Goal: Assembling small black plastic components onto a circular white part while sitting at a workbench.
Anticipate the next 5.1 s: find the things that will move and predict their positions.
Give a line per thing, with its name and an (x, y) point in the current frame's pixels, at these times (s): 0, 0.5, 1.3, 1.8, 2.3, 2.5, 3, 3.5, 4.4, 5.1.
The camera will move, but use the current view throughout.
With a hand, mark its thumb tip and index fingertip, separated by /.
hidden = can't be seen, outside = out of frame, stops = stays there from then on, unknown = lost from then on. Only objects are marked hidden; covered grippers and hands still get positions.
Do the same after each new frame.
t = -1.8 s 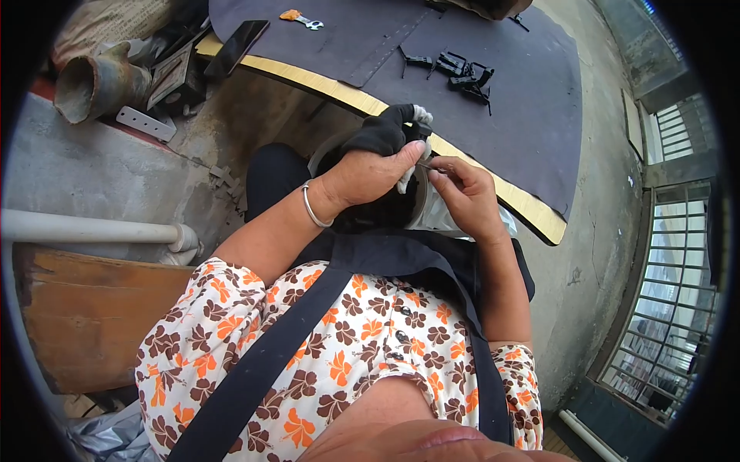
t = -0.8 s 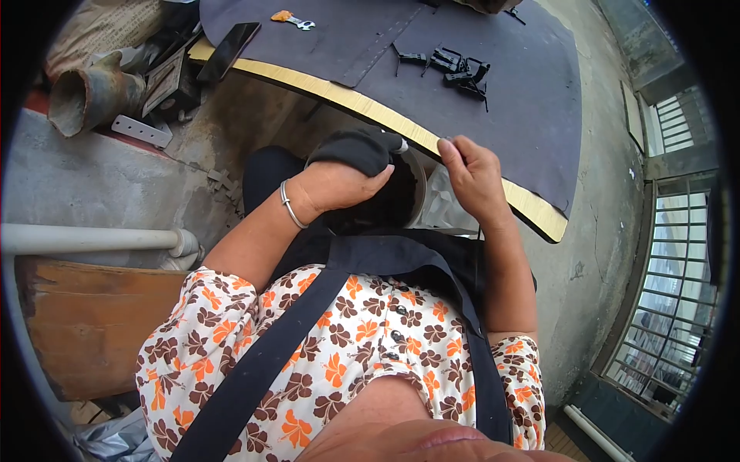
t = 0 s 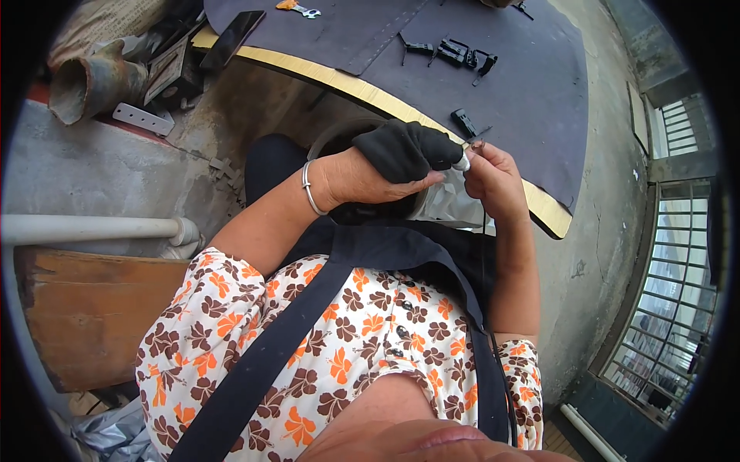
black plastic part with sprue: (461, 128) (447, 164) (438, 149) (433, 140) (432, 145) hidden hidden hidden hidden hidden
black plastic part with sprue: (464, 122) (464, 122) (464, 122) (464, 122) (464, 122) (464, 122) (448, 119) (429, 130) hidden (437, 145)
small metal trimming blade: (474, 147) (468, 150) (457, 159) (451, 164) (458, 151) (461, 146) (466, 135) (441, 160) hidden (450, 155)
left hand: (439, 176)/(456, 156) (442, 145)/(446, 138) (433, 155)/(443, 128) (426, 146)/(439, 126) (427, 156)/(438, 138) (422, 170)/(428, 153) (410, 124)/(412, 116) (433, 140)/(430, 121) (420, 161)/(423, 151) (430, 154)/(444, 135)
right hand: (467, 152)/(466, 162) (440, 148)/(450, 149) (440, 154)/(433, 162) (442, 167)/(443, 164) (435, 156)/(435, 171) (426, 161)/(426, 178) (466, 139)/(465, 130) (429, 157)/(441, 154) (429, 147)/(421, 165) (440, 159)/(440, 159)

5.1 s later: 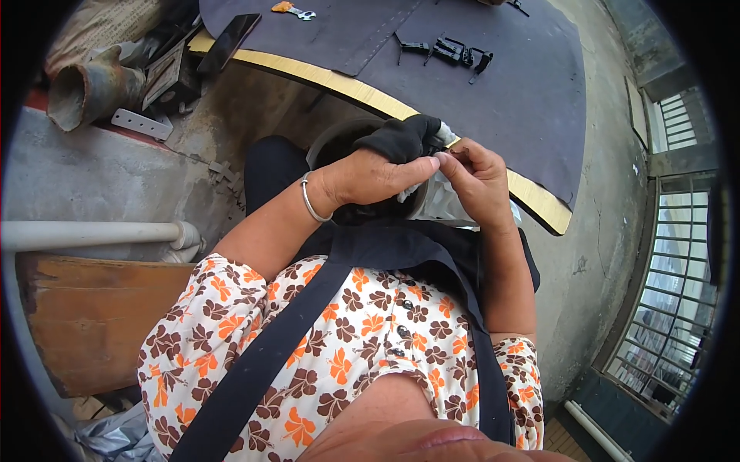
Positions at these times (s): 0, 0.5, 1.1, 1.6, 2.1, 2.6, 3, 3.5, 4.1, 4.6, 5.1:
black plastic part with sprue: (482, 62) (482, 62) (491, 69) (440, 132) (432, 120) (422, 114) (431, 129) hidden hidden hidden hidden
black plastic part with sprue: (467, 57) (467, 57) (467, 57) (467, 57) (467, 57) (467, 57) (467, 57) (467, 57) (473, 59) (446, 154) (433, 136)
small metal trimming blade: (449, 154) hidden hidden (460, 138) (450, 134) (440, 131) (459, 145) hidden hidden (462, 156) (454, 165)
left hand: (428, 153)/(442, 133) (426, 156)/(431, 144) (407, 136)/(409, 127) (425, 128)/(438, 133) (434, 138)/(438, 123) (431, 136)/(428, 127) (427, 140)/(437, 119) (424, 150)/(429, 138) (389, 129)/(391, 116) (427, 141)/(430, 126) (425, 150)/(430, 130)
right hand: (438, 158)/(438, 158) (426, 148)/(424, 169) (481, 68)/(492, 64) (442, 142)/(440, 121) (446, 128)/(451, 141) (440, 138)/(432, 139) (444, 144)/(446, 145) (424, 142)/(425, 160) (466, 64)/(482, 63) (454, 169)/(455, 154) (432, 180)/(443, 144)

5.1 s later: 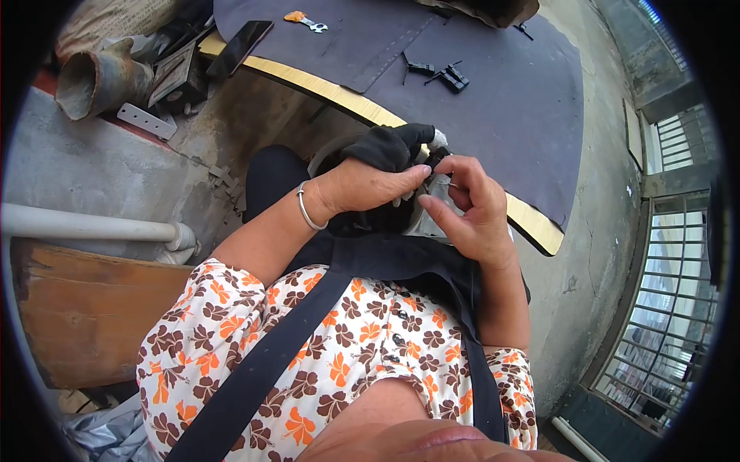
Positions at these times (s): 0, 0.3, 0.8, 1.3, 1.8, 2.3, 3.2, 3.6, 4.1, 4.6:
black plastic part with sprue: (438, 157) (440, 162) (435, 154) (420, 142) (427, 157) hidden hidden hidden hidden hidden
black plastic part with sprue: (457, 75) (457, 75) (457, 75) (457, 75) (457, 75) (457, 75) (427, 146) (429, 158) (420, 152) (422, 153)
small metal trimming blade: (454, 186) (456, 165) (444, 168) (433, 170) (448, 158) (447, 159) (444, 161) (447, 180) (447, 155) hidden
left hand: (429, 170)/(434, 151) (432, 180)/(439, 168) (432, 168)/(438, 148) (424, 155)/(425, 140) (424, 170)/(436, 155) (409, 174)/(413, 166) (403, 126)/(419, 142) (418, 137)/(436, 152) (424, 165)/(429, 152) (422, 163)/(420, 147)
right hand: (433, 199)/(446, 165) (439, 165)/(449, 162) (435, 162)/(432, 179) (437, 169)/(434, 160) (433, 169)/(441, 171) (413, 159)/(404, 176) (449, 156)/(450, 134) (447, 170)/(442, 148) (430, 153)/(438, 157) (429, 160)/(424, 172)

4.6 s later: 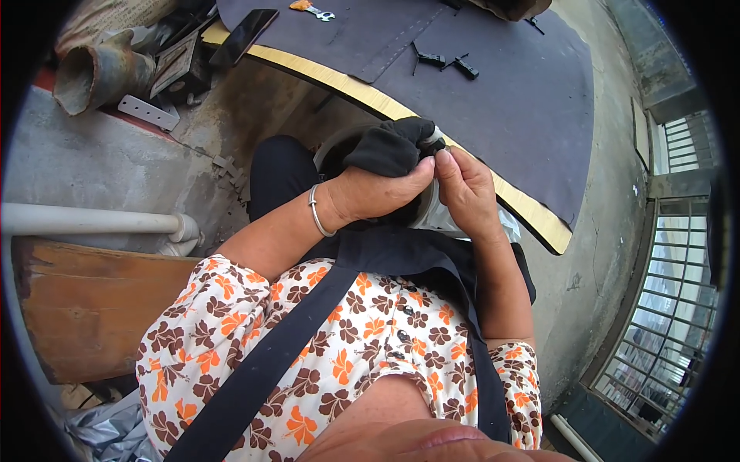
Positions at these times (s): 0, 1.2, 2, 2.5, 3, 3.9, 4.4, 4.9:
black plastic part with sprue: (465, 69) (465, 69) (440, 147) (446, 144) (436, 145) (434, 145) hidden hidden
left hand: (432, 157)/(430, 140) (401, 166)/(410, 146) (414, 116)/(439, 138) (438, 151)/(443, 145) (437, 159)/(438, 141) (432, 159)/(440, 142) (391, 141)/(389, 117) (367, 103)/(374, 107)
right hand: (438, 154)/(433, 166) (435, 143)/(447, 157) (463, 162)/(454, 132) (443, 165)/(451, 155) (439, 151)/(441, 166) (444, 154)/(452, 155) (423, 130)/(436, 141) (428, 69)/(436, 70)

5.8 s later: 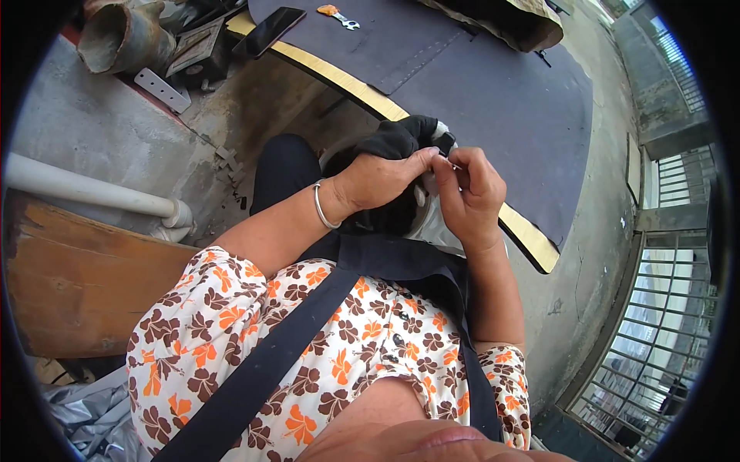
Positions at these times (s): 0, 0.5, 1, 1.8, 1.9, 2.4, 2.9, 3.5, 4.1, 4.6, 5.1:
black plastic part with sprue: (445, 143) (443, 139) (435, 131) (435, 151) hidden hidden hidden hidden hidden hidden hidden
pile of black plastic parts: hidden hidden hidden hidden hidden hidden hidden hidden hidden (471, 23) (465, 49)
brown paper sack: (497, 18) (497, 18) (497, 18) (497, 18) (497, 18) (497, 18) (497, 18) outside (500, 6) (489, 23) (492, 20)
small metal trimming blade: (454, 167) (448, 166) (443, 165) (479, 147) (483, 145) (502, 137) (561, 77) hidden hidden hidden hidden
left hand: (432, 152)/(439, 139) (437, 152)/(443, 136) (436, 146)/(436, 138) (440, 167)/(441, 158) (437, 171)/(434, 164) (384, 136)/(397, 115) (392, 0)/outside outside (453, 5)/outside outside (468, 6)/(454, 11)
right hand: (434, 159)/(451, 161) (448, 148)/(455, 165) (437, 171)/(438, 165) (438, 162)/(442, 178) (436, 162)/(432, 182) (489, 135)/(496, 148) (543, 66)/(557, 77) (565, 25)/(563, 29) (587, 73)/(586, 78) (525, 29)/(525, 22) (511, 35)/(513, 28)

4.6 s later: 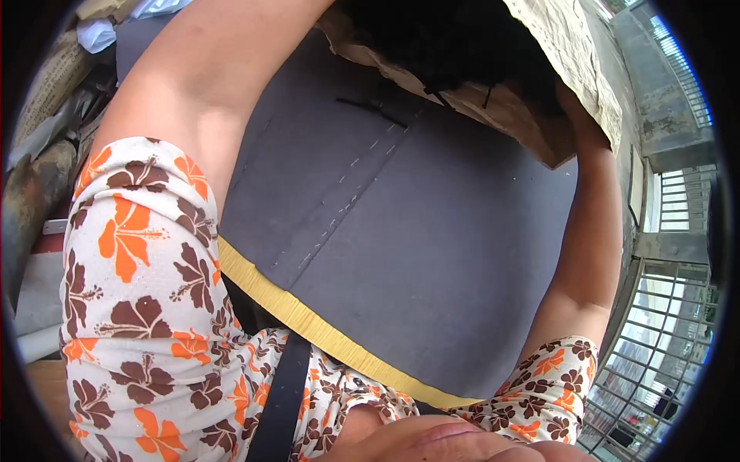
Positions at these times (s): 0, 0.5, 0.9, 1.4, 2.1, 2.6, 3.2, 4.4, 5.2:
black plastic part with sprue: hidden hidden hidden hidden hidden hidden hidden (358, 404) (356, 382)
pile of black plastic parts: (451, 52) (439, 99) (459, 131) (483, 226) (446, 234) stops
brown paper sack: (486, 64) (488, 47) (476, 56) stops
small metal trimming blade: hidden hidden (530, 170) (542, 231) (546, 322) (484, 311) (495, 314) (375, 415) hidden
left hand: outside (445, 22)/(421, 26) (406, 122)/(393, 105) (408, 155)/(415, 143) (413, 91)/(445, 57) (393, 5)/(398, 4) (306, 174)/(326, 135) (349, 406)/(364, 388) (349, 388)/(369, 372)
right hand: (540, 57)/(540, 43) (518, 68)/(519, 53) (513, 158)/(502, 149) (519, 283)/(521, 252) (532, 313)/(520, 300) (481, 315)/(488, 301) (492, 315)/(501, 305) (346, 409)/(358, 407) (360, 401)/(359, 389)

